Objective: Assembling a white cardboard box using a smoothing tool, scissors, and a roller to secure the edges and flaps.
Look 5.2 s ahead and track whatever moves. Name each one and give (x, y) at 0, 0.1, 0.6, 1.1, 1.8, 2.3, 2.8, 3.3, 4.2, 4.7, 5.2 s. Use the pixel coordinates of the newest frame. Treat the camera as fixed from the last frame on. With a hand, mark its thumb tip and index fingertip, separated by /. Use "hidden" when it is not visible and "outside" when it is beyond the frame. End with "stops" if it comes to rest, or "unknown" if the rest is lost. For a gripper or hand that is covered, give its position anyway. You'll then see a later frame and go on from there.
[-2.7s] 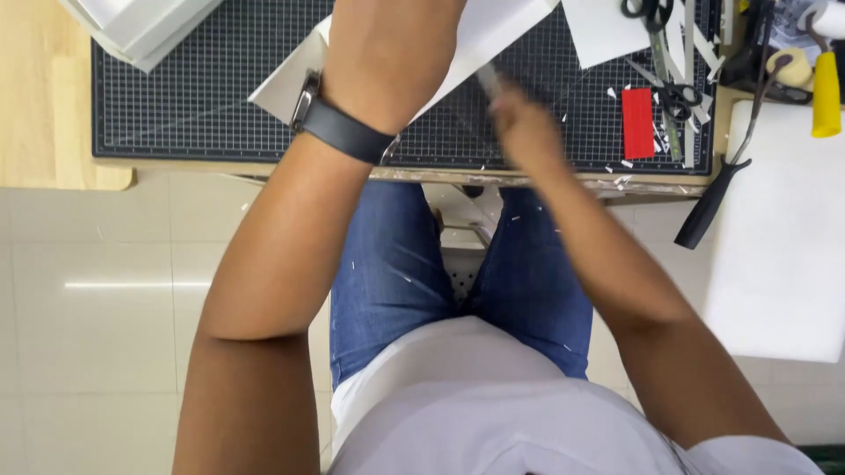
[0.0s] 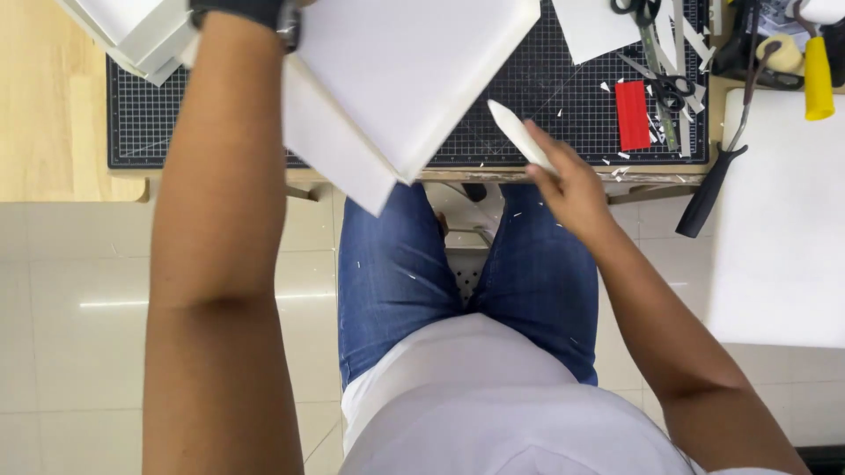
white cardboard box tray: (396, 73) (397, 95) (433, 102) (435, 105) (429, 107) (429, 122) (426, 128) (425, 122) (404, 142) (409, 137) (423, 144)
white bone folder: (524, 140) (548, 178) (550, 169) outside (604, 44) (505, 207) (502, 264) (552, 250) (569, 217) (568, 185) (641, 155)
left hand: (296, 25)/outside (297, 48)/outside (451, 150)/(451, 84) (448, 157)/(449, 91) (451, 156)/(450, 89) (449, 157)/(449, 90) (449, 158)/(449, 93) (464, 216)/(474, 201) (530, 163)/(540, 145) (541, 147)/(542, 129) (527, 57)/(503, 32)
right hand: (524, 172)/(520, 131) (542, 197)/(544, 156) (542, 182)/(522, 168) (596, 37)/(605, 1) (587, 61)/(586, 40) (530, 208)/(513, 183) (519, 265)/(505, 241) (559, 224)/(552, 204) (564, 177)/(563, 158) (558, 160)/(557, 146) (634, 150)/(635, 133)

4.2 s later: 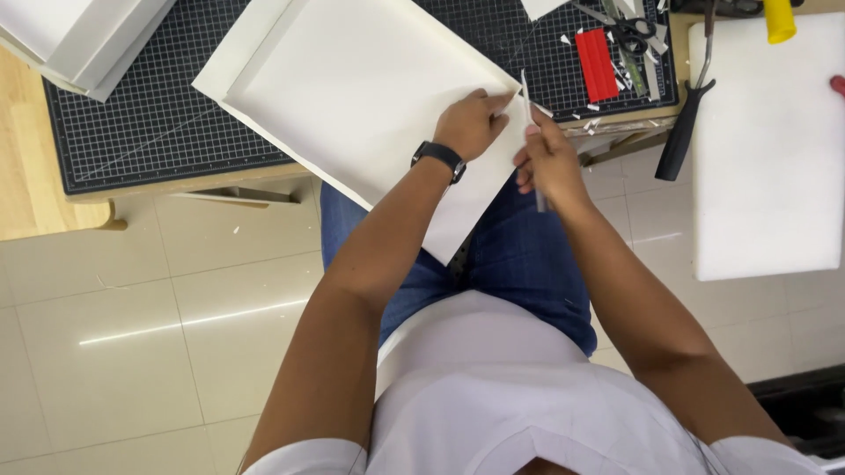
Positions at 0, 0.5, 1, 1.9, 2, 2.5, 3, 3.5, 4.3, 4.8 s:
white cardboard box tray: (370, 112) (374, 105) (391, 112) (378, 93) (378, 92) (376, 89) (375, 88) (379, 77) (348, 72) (378, 88)
white bone folder: (532, 139) (524, 97) (598, 14) (540, 29) (534, 3) (520, 85) (568, 127) (725, 3) outside outside
small black-handled scissors: (621, 26) (621, 26) (621, 26) (621, 26) (621, 26) (621, 26) (621, 26) (618, 27) (615, 28) (646, 63)
left hand: (502, 116)/(510, 96) (512, 98)/(512, 80) (486, 5)/outside (476, 96)/(469, 90) (475, 94)/(470, 92) (468, 92)/(468, 89) (468, 89)/(469, 99) (484, 89)/(462, 90) (483, 47)/(483, 42) (555, 32)/(546, 28)
right hand: (538, 124)/(535, 105) (530, 106)/(527, 94) (606, 84)/(605, 67) (518, 88)/(513, 60) (516, 67)/(510, 39) (514, 136)/(508, 111) (545, 153)/(540, 134) (626, 31)/outside (632, 42)/(650, 34) (632, 92)/(654, 98)

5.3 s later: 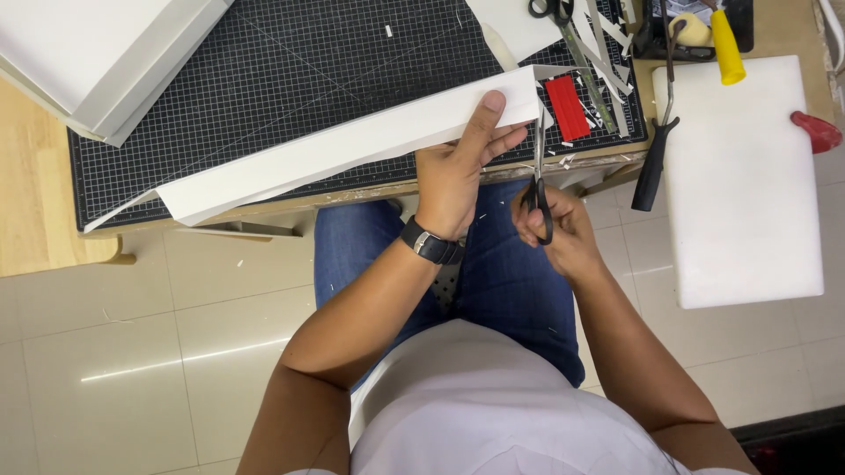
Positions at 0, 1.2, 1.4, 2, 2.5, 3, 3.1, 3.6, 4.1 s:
white cardboard box tray: (350, 148) (354, 151) (354, 150) (324, 100) (316, 88) (382, 81) (382, 82) (386, 88) (382, 90)
small black-handled scissors: (539, 178) (540, 181) (541, 179) (537, 102) (510, 49) (427, 181) (389, 213) (331, 213) (334, 210)
left hand: (499, 97)/(500, 98) (501, 105)/(499, 97) (501, 105)/(500, 97) (481, 81)/(497, 72) (175, 121)/(99, 49) (259, 134)/(249, 118) (268, 137)/(256, 121) (279, 157)/(264, 122) (274, 158)/(265, 123)
right hand: (521, 211)/(519, 225) (524, 209)/(524, 230) (527, 209)/(529, 231) (502, 151)/(509, 100) (469, 93)/(469, 40) (404, 218)/(413, 205) (387, 255)/(390, 245) (335, 256)/(344, 260) (341, 255)/(353, 265)

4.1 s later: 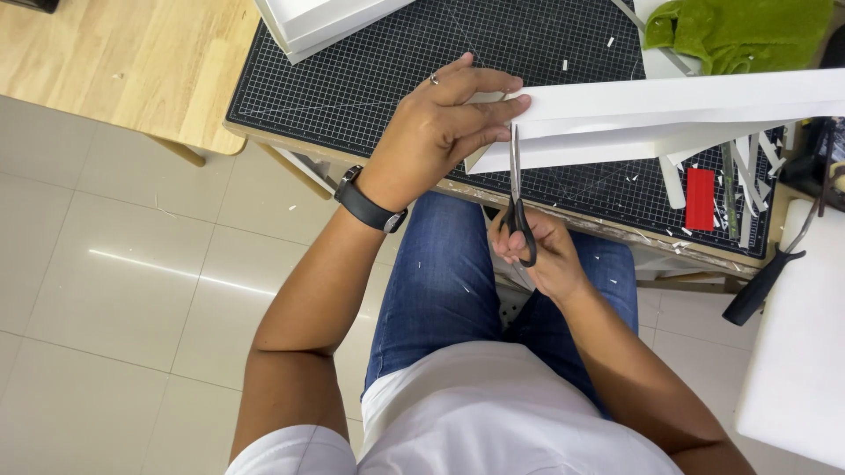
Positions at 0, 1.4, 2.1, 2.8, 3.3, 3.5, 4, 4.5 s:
white cardboard box tray: (660, 116) (658, 117) (664, 97) (656, 103) (654, 109) (654, 110) (653, 108) (660, 105)
small black-handled scissors: (516, 198) (550, 201) (622, 101) (514, 188) (517, 192) (518, 195) (520, 193) (660, 110)
left hand: (509, 132)/(527, 101) (507, 133)/(525, 103) (492, 109)/(496, 74) (506, 123)/(518, 93) (507, 126)/(522, 101) (507, 128)/(522, 102) (507, 127)/(521, 103) (510, 113)/(525, 105)
right hand: (508, 240)/(504, 253) (541, 237)/(550, 244) (576, 138)/(597, 139) (503, 230)/(508, 240) (509, 233)/(510, 247) (508, 237)/(515, 250) (512, 234)/(517, 248) (594, 152)/(609, 161)

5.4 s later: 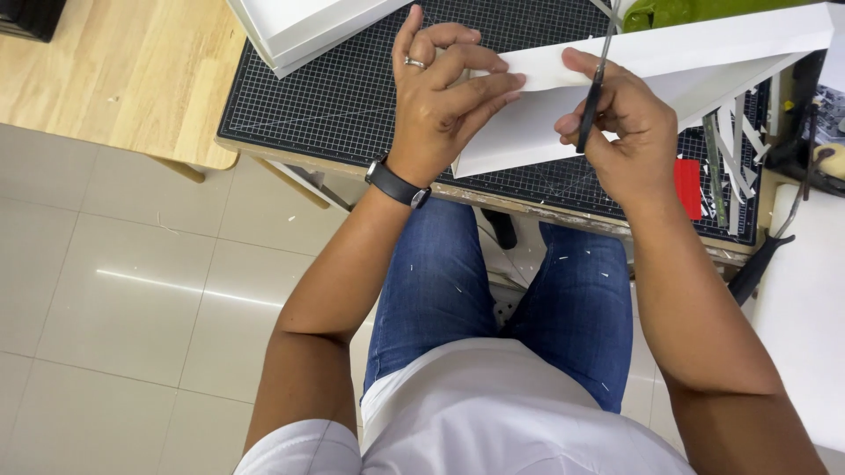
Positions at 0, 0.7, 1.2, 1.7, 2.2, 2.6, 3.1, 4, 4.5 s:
white cardboard box tray: (640, 82) (646, 87) (558, 123) (514, 141) (486, 164) (490, 159) (495, 155) (503, 148) (510, 146)
small black-handled scissors: (598, 79) (605, 77) outside (726, 188) (700, 182) (690, 180) stops
left hand: (517, 89)/(522, 78) (521, 131)/(524, 66) unknown
right hand: (566, 118)/(571, 94) (574, 118)/(572, 124) (793, 162)/(786, 168) (710, 214)/(730, 214) (692, 203)/(692, 194) (689, 201)/(694, 185) (603, 201)/(611, 192) outside outside

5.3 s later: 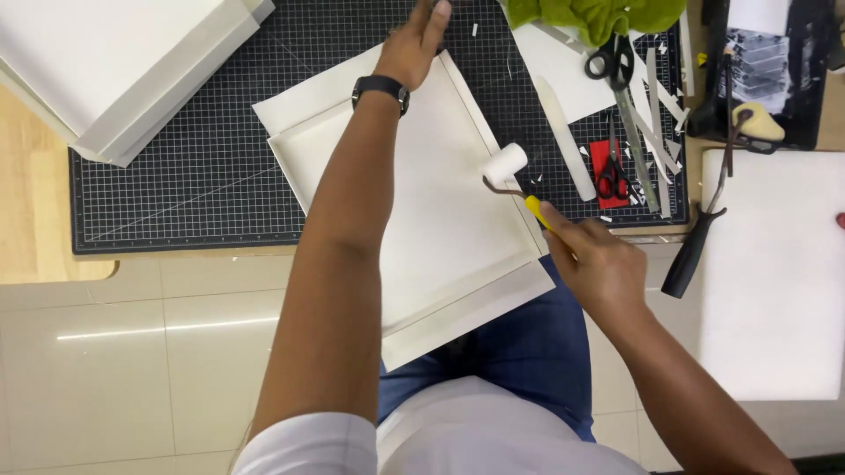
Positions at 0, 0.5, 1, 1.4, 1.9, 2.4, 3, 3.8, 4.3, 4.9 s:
yellow-handled roller: (529, 201) (482, 113) (484, 70) (481, 83) (508, 183) (482, 136) (518, 202) (556, 264) (581, 284) (583, 265)
left hand: (442, 8)/outside outside/(432, 5) outside/(427, 0) outside/(430, 2) outside/(436, 20) outside/(441, 26) (530, 71)/(529, 35) (560, 141)/(565, 105) (567, 160)/(571, 121) (578, 178)/(583, 135)
right hand: (550, 229)/(546, 203) (499, 142)/(495, 108) (497, 106)/(496, 73) (500, 108)/(497, 78) (525, 216)/(521, 187) (500, 174)/(499, 139) (536, 239)/(534, 208) (573, 300)/(573, 264) (597, 324)/(599, 288) (599, 301)/(603, 270)

